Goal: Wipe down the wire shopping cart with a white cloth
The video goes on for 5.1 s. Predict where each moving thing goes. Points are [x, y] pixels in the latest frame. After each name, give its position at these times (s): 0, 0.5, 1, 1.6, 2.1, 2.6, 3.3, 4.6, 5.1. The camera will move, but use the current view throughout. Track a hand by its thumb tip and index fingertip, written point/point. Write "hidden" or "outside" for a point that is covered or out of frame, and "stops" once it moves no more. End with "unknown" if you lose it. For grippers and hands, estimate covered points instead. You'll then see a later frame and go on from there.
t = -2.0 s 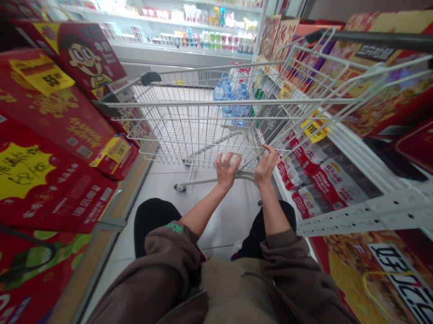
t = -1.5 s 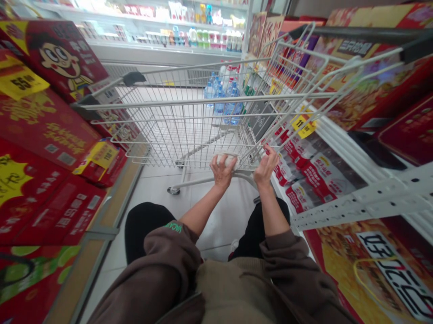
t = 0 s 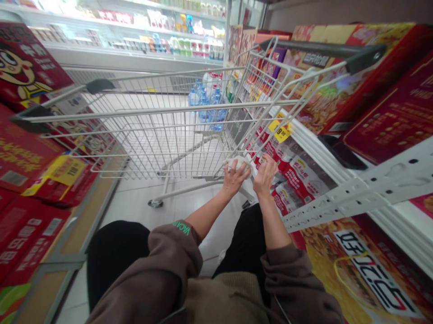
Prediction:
wire shopping cart: [196, 135] [183, 137] [176, 136] [170, 140] [157, 148] [166, 146] [150, 133] [141, 130] [146, 128]
white cloth: [238, 167] [206, 120] [138, 146] [98, 149] [5, 143] [26, 156] [59, 177] [80, 157] [84, 150]
left hand: [242, 174]/[248, 172] [213, 136]/[222, 128] [148, 152]/[147, 135] [105, 158]/[109, 140] [6, 155]/[21, 131] unknown
right hand: [263, 166]/[260, 157] [252, 149]/[250, 137] [212, 132]/[213, 117] [199, 110]/[207, 120] [213, 112]/[220, 126] [206, 113]/[216, 122] [118, 151]/[122, 151] [130, 175]/[136, 183] [178, 164]/[175, 175]

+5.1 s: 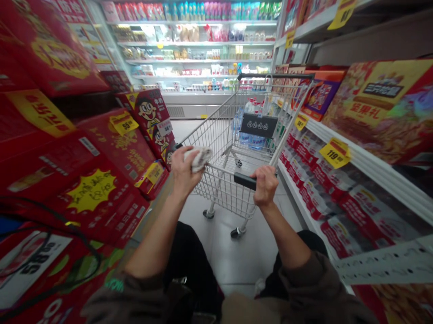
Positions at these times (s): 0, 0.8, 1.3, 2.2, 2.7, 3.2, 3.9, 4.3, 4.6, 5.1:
white cloth: [198, 159] [183, 147] [208, 150] [231, 170] [230, 170] [201, 162] [239, 184] [210, 168] [179, 168] [188, 170]
left hand: [209, 165]/[205, 154] [189, 147]/[185, 139] [221, 155]/[213, 159] [252, 172]/[244, 173] [252, 169]/[245, 172] [223, 166]/[212, 167] [234, 187]/[238, 181] [210, 172]/[204, 162] [187, 171]/[172, 163] [190, 171]/[187, 166]
right hand: [262, 175]/[252, 183] [282, 177]/[269, 185] [283, 178]/[268, 185] [272, 181]/[261, 186] [298, 179]/[275, 162] [304, 170]/[286, 160] [298, 173]/[280, 169] [282, 169]/[274, 180] [288, 169]/[280, 181] [282, 168]/[269, 170]

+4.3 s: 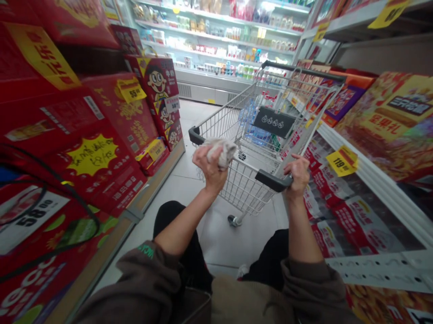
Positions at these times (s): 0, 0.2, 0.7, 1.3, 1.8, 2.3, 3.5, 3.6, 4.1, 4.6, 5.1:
white cloth: [221, 153] [189, 148] [196, 152] [197, 151] [196, 157] [216, 165] [229, 161] [227, 168] [234, 172] [244, 178] [258, 181]
left hand: [220, 157]/[216, 146] [196, 153]/[183, 141] [198, 154]/[195, 147] [202, 157]/[193, 143] [202, 166]/[197, 148] [216, 175]/[216, 157] [228, 176]/[228, 154] [230, 178]/[232, 158] [235, 181]/[238, 162] [245, 188]/[253, 172] [259, 188]/[269, 177]
right hand: [297, 167]/[284, 176] [301, 168]/[290, 178] [300, 165]/[282, 166] [287, 165]/[270, 170] [286, 167]/[272, 172] [287, 168]/[271, 172] [300, 172]/[271, 166] [307, 176]/[271, 164] [298, 172]/[271, 154] [307, 176]/[277, 150] [327, 170]/[277, 148]

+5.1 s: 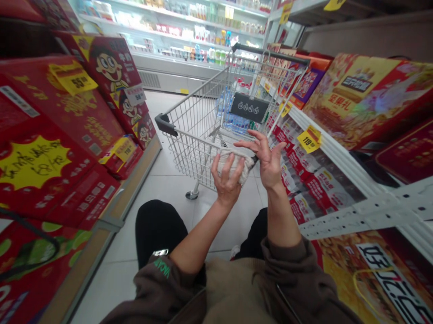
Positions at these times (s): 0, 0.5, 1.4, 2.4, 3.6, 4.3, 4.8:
white cloth: [233, 166] [242, 180] [197, 163] [169, 152] [172, 164] [180, 161] [177, 159]
left hand: [236, 172]/[243, 160] [245, 181]/[253, 176] [197, 172]/[197, 156] [169, 162]/[173, 148] [175, 171]/[173, 157] [182, 169]/[177, 152] [182, 168]/[176, 153]
right hand: [288, 144]/[246, 130] [280, 146]/[244, 132] [268, 152]/[243, 135] [274, 160]/[253, 140] [250, 158]/[249, 138] stops

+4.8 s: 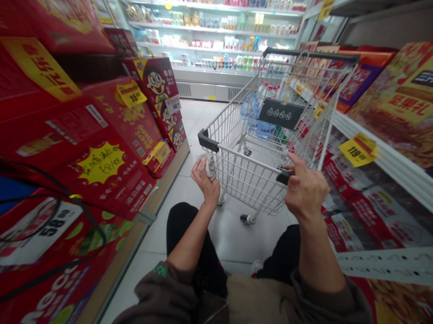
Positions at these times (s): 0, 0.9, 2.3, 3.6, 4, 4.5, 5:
wire shopping cart: [262, 137] [264, 137] [270, 137] [271, 117] [274, 119] [278, 121] [275, 123]
white cloth: [209, 167] [217, 171] [234, 171] [240, 176] [248, 177] [246, 180] [246, 180]
left hand: [214, 175]/[209, 160] [217, 180]/[225, 170] [237, 179]/[242, 167] [245, 180]/[253, 178] [250, 185]/[263, 174] [247, 185]/[258, 178] [249, 185]/[257, 181]
right hand: [292, 177]/[288, 152] [292, 176]/[287, 153] [295, 176]/[287, 155] [324, 168]/[287, 144] [336, 167]/[294, 144] [321, 170]/[290, 147] [288, 201]/[284, 167]

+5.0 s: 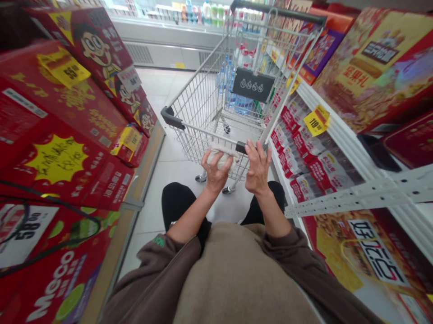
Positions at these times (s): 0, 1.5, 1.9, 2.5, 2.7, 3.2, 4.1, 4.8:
wire shopping cart: [233, 106] [240, 96] [239, 95] [239, 94] [241, 93] [239, 95] stops
white cloth: [219, 160] [245, 149] [241, 149] [242, 149] [217, 150] [228, 150] [219, 144] [196, 136]
left hand: [222, 164]/[228, 160] [251, 152]/[257, 147] [244, 151]/[250, 146] [244, 153]/[249, 151] [221, 155]/[225, 145] [232, 155]/[239, 148] [222, 154]/[224, 141] [203, 146]/[202, 132]
right hand: [248, 175]/[245, 146] [272, 124]/[251, 116] [268, 128]/[253, 119] [268, 133]/[253, 123] [267, 135]/[254, 123] [267, 155]/[262, 140] [270, 149]/[263, 140] unknown

